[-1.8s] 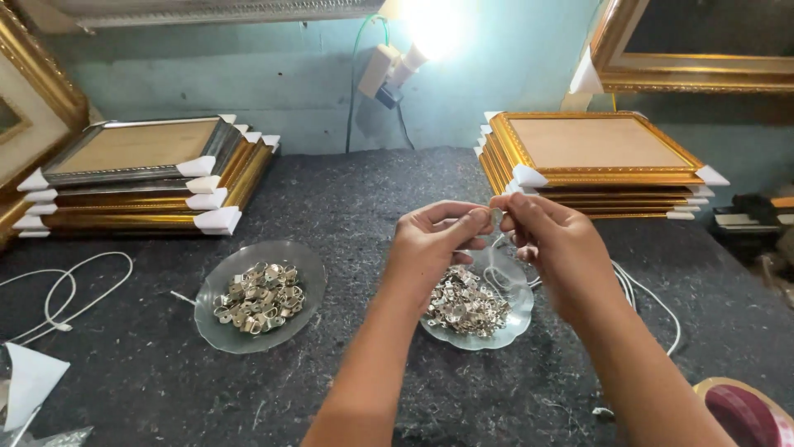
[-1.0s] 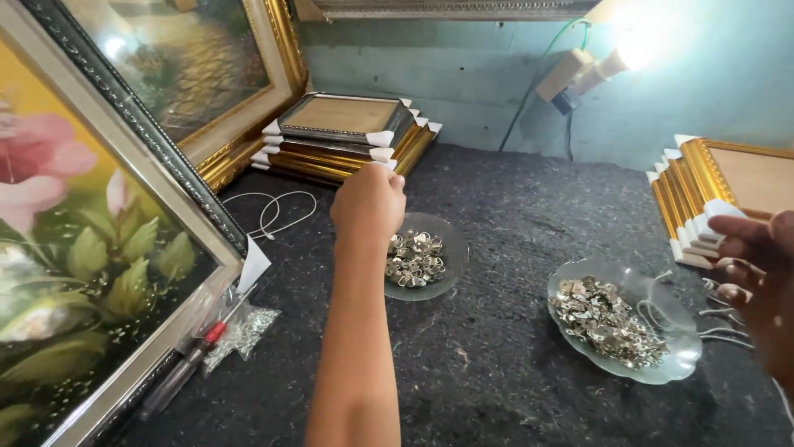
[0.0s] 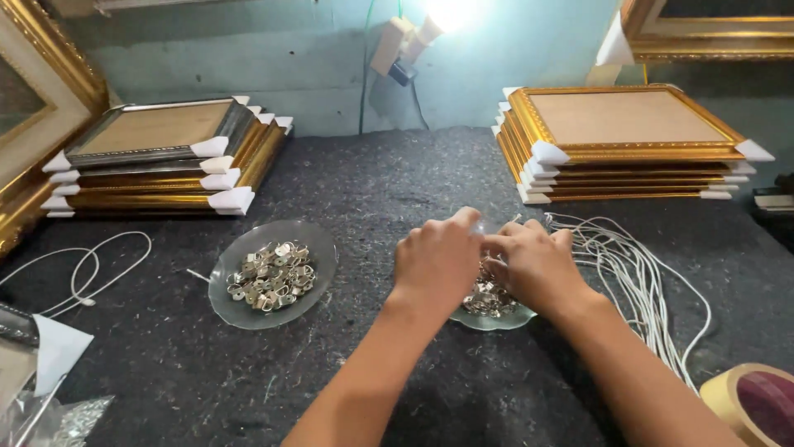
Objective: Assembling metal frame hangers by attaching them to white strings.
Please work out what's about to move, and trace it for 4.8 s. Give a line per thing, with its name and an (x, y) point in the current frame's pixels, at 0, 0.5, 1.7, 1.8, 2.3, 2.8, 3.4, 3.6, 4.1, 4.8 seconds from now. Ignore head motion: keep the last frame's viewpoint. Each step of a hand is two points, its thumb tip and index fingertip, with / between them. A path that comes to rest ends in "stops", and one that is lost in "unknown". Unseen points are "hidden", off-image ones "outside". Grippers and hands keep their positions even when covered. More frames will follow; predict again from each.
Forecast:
small metal hanger plate: hidden hidden (474, 224) (473, 225) (469, 224) (467, 224) (463, 223) (463, 222) (459, 221) (393, 183)
left hand: (474, 240)/(472, 222) (459, 232)/(461, 216) (468, 220)/(474, 215) (466, 221)/(473, 216) (459, 222)/(465, 210) (457, 222)/(463, 212) (454, 220)/(460, 210) (453, 220)/(460, 210) (449, 218)/(456, 209) (373, 182)/(386, 174)
right hand: (491, 268)/(487, 259) (499, 258)/(501, 258) (506, 305)/(501, 289) (495, 286)/(497, 281) (503, 284)/(505, 284) (498, 246)/(499, 251) (499, 239)/(499, 241) (468, 273)/(470, 245) (510, 245)/(486, 234) (392, 270)/(387, 278)

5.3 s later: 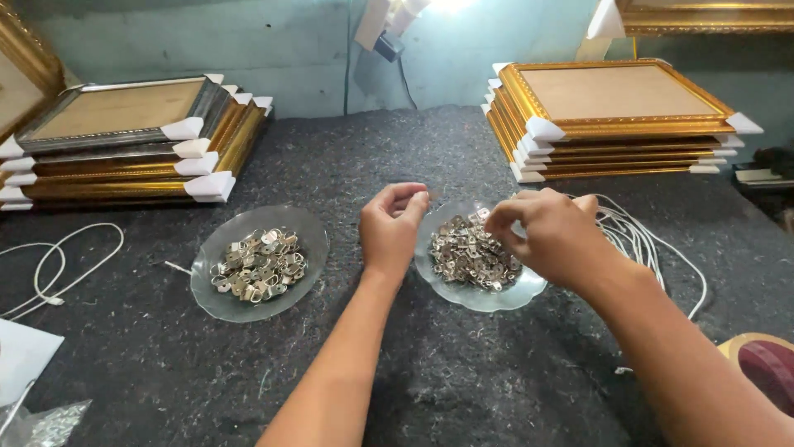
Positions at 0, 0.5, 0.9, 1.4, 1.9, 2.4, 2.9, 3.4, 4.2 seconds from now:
small metal hanger plate: (432, 199) (446, 207) (434, 193) (478, 162) (490, 171) (500, 176) (496, 166) (507, 160) (512, 167)
small metal hanger ring: hidden hidden hidden (493, 188) (500, 172) (492, 177) hidden hidden hidden
left hand: (422, 199)/(424, 189) (435, 208)/(439, 200) (424, 196)/(426, 187) (469, 166)/(464, 151) (477, 171)/(477, 158) (483, 171)/(480, 158) (501, 177)/(481, 154) (501, 170)/(497, 153) (512, 174)/(486, 160)
right hand: (498, 234)/(490, 238) (500, 259)/(488, 254) (488, 266)/(496, 261) (496, 194)/(491, 183) (506, 176)/(505, 165) (495, 188)/(491, 170) (498, 177)/(503, 162) (497, 181)/(491, 150) (523, 160)/(519, 170)

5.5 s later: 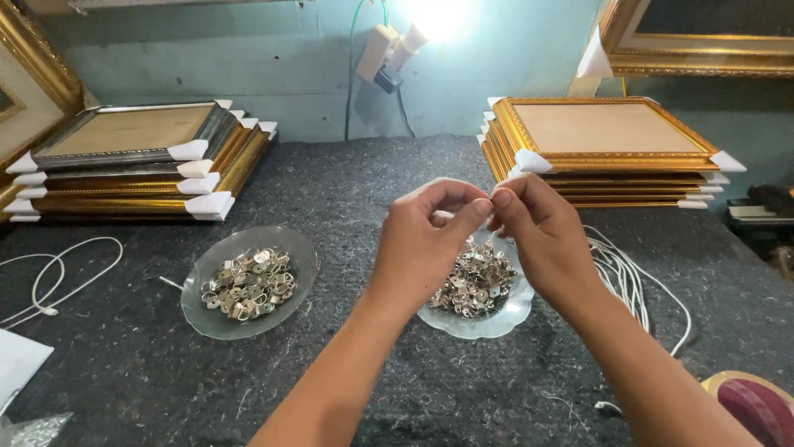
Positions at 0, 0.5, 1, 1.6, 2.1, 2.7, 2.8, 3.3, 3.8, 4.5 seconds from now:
small metal hanger plate: (490, 199) (491, 205) (473, 208) (473, 203) (468, 217) (467, 198) (467, 191) hidden hidden hidden
left hand: (483, 207)/(482, 201) (492, 209)/(493, 202) (466, 209)/(464, 205) (465, 209)/(471, 206) (462, 221)/(451, 239) (460, 208)/(455, 224) (462, 203)/(463, 220) (428, 214)/(428, 218) (434, 221)/(431, 218) (458, 275)/(463, 272)
right hand: (500, 191)/(489, 208) (509, 196)/(492, 210) (497, 188)/(474, 216) (475, 205)/(479, 203) (472, 224)/(472, 224) (511, 185)/(499, 190) (528, 174)/(514, 178) (494, 216)/(487, 212) (481, 283)/(467, 276) (485, 231)/(490, 232)

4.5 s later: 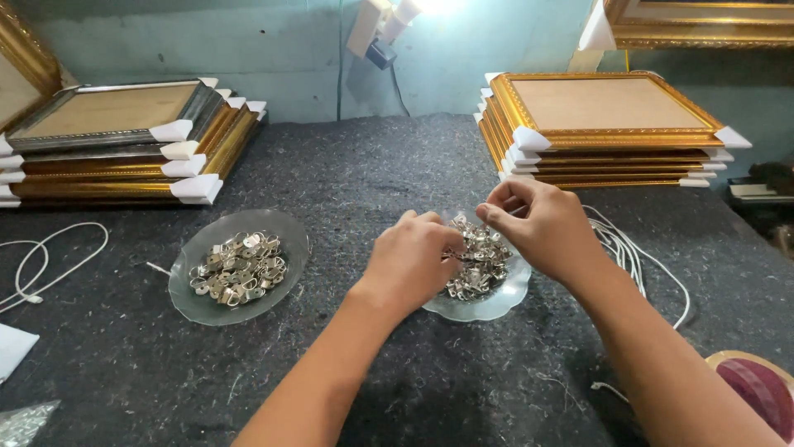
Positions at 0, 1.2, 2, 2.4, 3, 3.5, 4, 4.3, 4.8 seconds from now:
small metal hanger plate: hidden (455, 203) (474, 173) (481, 171) (480, 159) (482, 179) (470, 167) (472, 170) (475, 174)
small metal hanger ring: hidden (495, 185) (486, 174) (470, 177) hidden hidden hidden hidden hidden
left hand: (452, 259)/(458, 255) (445, 183)/(458, 190) (455, 168)/(466, 162) (461, 170)/(471, 156) (477, 171)/(470, 143) (492, 183)/(443, 176) (469, 179)/(461, 166) (467, 177)/(470, 183) (465, 178)/(470, 188)
right hand: (480, 213)/(486, 214) (503, 178)/(498, 171) (487, 172)/(489, 165) (477, 183)/(479, 160) (479, 177)/(490, 143) (490, 179)/(497, 170) (488, 166)/(477, 154) (480, 176)/(478, 169) (479, 182)/(491, 181)

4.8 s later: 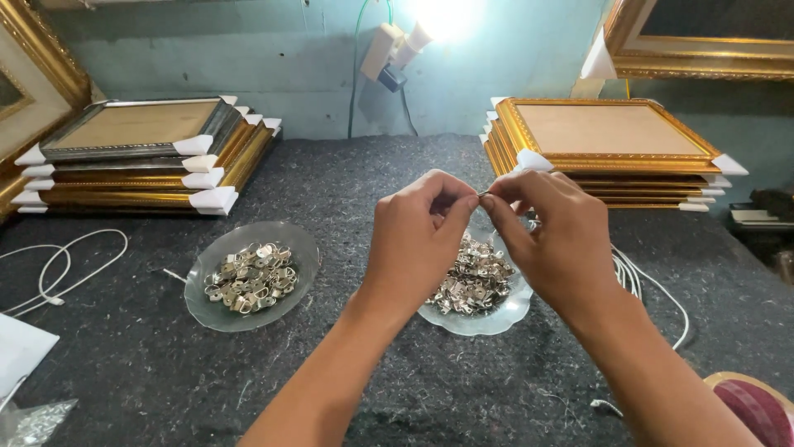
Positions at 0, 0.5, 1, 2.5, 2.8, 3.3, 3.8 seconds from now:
small metal hanger plate: (481, 195) (481, 200) (483, 184) (470, 188) (476, 192) (469, 190) (463, 188)
left hand: (472, 198)/(477, 208) (474, 208)/(471, 214) (472, 188)/(471, 199) (459, 187)/(460, 189) (470, 193)/(467, 195) (469, 206)/(472, 210) (450, 186)/(454, 191)
right hand: (485, 203)/(496, 202) (483, 204)/(488, 206) (489, 179)/(480, 188) (506, 177)/(481, 184) (479, 192)/(482, 190) (480, 209)/(481, 209) (525, 166)/(503, 172)

